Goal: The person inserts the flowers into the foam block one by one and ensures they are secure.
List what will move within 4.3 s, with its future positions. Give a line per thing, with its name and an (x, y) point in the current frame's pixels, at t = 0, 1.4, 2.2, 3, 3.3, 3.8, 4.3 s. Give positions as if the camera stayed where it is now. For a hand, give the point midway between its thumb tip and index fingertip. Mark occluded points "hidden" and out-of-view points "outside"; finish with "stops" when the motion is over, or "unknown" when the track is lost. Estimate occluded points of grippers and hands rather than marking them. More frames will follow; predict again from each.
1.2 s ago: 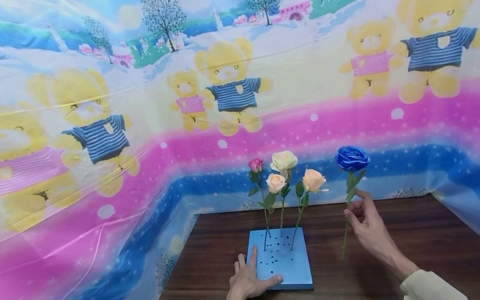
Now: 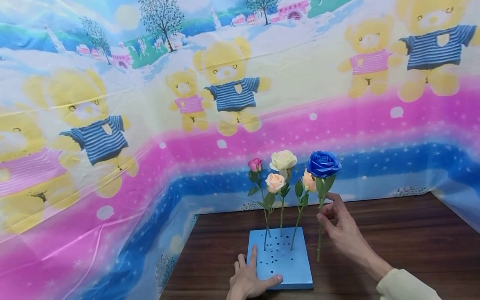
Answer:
blue rose with green stem: (323, 186) (288, 196) (283, 204) (278, 207) stops
right hand: (309, 202) (277, 212) (271, 211) (267, 214) (266, 215) (266, 217) (266, 219)

